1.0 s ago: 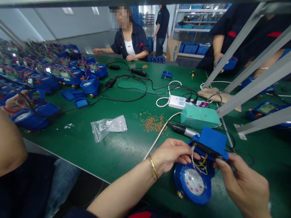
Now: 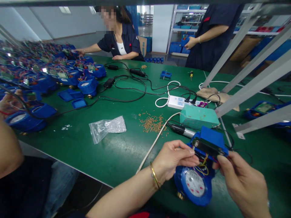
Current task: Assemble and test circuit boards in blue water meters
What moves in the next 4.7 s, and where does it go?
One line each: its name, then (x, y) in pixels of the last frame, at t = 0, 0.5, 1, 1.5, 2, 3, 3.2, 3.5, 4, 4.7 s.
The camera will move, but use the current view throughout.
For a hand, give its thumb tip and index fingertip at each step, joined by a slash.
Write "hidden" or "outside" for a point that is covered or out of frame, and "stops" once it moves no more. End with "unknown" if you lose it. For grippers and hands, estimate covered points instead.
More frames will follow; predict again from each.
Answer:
green LCD circuit board in blue frame: (207, 148) (208, 148) (208, 148) (207, 147) (206, 147) (208, 145) (206, 145) (206, 144) (197, 149) (197, 149)
blue water meter with white dial: (196, 175) (196, 175) (196, 175) (196, 175) (196, 175) (203, 176) (204, 176) (202, 176) (192, 173) (193, 172)
left hand: (201, 151)/(191, 152) (201, 150)/(191, 152) (202, 152)/(191, 152) (202, 150)/(195, 156) (201, 151)/(193, 156) (204, 158)/(204, 134) (204, 158)/(202, 134) (204, 158)/(200, 134) (197, 163)/(190, 139) (193, 160)/(189, 137)
right hand: (218, 156)/(216, 161) (219, 157)/(216, 164) (218, 154)/(216, 168) (217, 152)/(215, 165) (216, 152)/(215, 165) (220, 146)/(205, 150) (227, 148)/(209, 146) (217, 158)/(207, 149) (207, 158)/(209, 149) (210, 165)/(207, 166)

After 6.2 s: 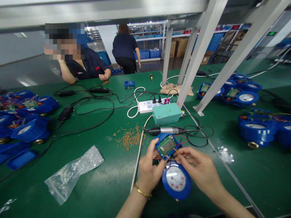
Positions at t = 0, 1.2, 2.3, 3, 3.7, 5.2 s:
green LCD circuit board in blue frame: (167, 146) (172, 146) (174, 148) (174, 148) (172, 149) (171, 149)
left hand: (167, 157)/(159, 139) (168, 155)/(164, 141) (168, 156)/(165, 142) (169, 157)/(166, 142) (171, 158)/(164, 141) (171, 160)/(162, 142)
right hand: (178, 156)/(176, 156) (180, 153)/(180, 157) (179, 155)/(182, 162) (180, 154)/(181, 158) (180, 154)/(179, 160) (180, 154)/(180, 164)

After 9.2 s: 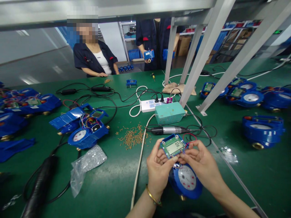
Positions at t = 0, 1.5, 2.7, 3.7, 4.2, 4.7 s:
green LCD circuit board in blue frame: (174, 147) (178, 151) (176, 152) (173, 150) (174, 156) (174, 157)
blue water meter with white dial: (184, 171) (183, 176) (184, 172) (178, 173) stops
left hand: (178, 157)/(164, 138) (190, 167)/(174, 141) (186, 165)/(174, 143) (182, 160)/(172, 143) (184, 167)/(174, 145) (184, 169)/(173, 146)
right hand: (179, 152)/(189, 149) (183, 155)/(181, 144) (211, 153)/(210, 141) (172, 158)/(172, 140) (178, 158)/(171, 144) (194, 166)/(188, 160)

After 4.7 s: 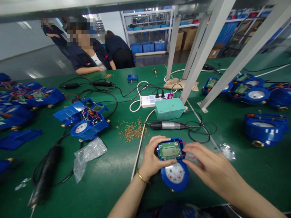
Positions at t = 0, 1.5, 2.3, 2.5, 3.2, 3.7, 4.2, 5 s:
green LCD circuit board in blue frame: (170, 151) (171, 152) (167, 151) (166, 149) (165, 147) (165, 147) (165, 147) (170, 153)
left hand: (178, 162)/(170, 141) (180, 165)/(172, 142) (176, 161)/(167, 140) (175, 159)/(166, 139) (172, 155)/(163, 137) (171, 156)/(164, 138) (172, 157)/(163, 138) (179, 165)/(175, 143)
right hand: (188, 159)/(183, 154) (185, 155)/(191, 162) (180, 151)/(180, 156) (179, 149)/(179, 153) (181, 149)/(175, 148) (179, 147)/(175, 148) (175, 146)/(175, 150) (178, 149)/(173, 151)

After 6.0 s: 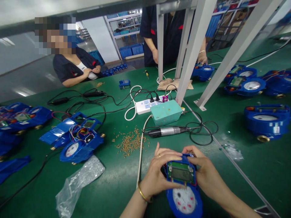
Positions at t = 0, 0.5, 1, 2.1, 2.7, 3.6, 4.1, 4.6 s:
green LCD circuit board in blue frame: (181, 173) (184, 176) (188, 176) (182, 171) (183, 171) (183, 171) (184, 171) (186, 169)
blue water meter with white dial: (183, 191) (185, 193) (188, 194) (186, 191) (187, 191) (189, 191) (187, 191) (189, 193)
left hand: (188, 192)/(184, 161) (193, 199)/(188, 163) (190, 189)/(190, 162) (192, 185)/(184, 158) (193, 184)/(182, 157) (193, 185)/(182, 156) (195, 187)/(184, 159) (200, 187)/(187, 159)
right hand: (187, 168)/(179, 170) (188, 169)/(183, 172) (196, 171)/(183, 167) (203, 180)/(202, 183) (205, 182)/(201, 177) (197, 175)/(194, 182) (194, 175)/(195, 181) (195, 175)/(200, 181)

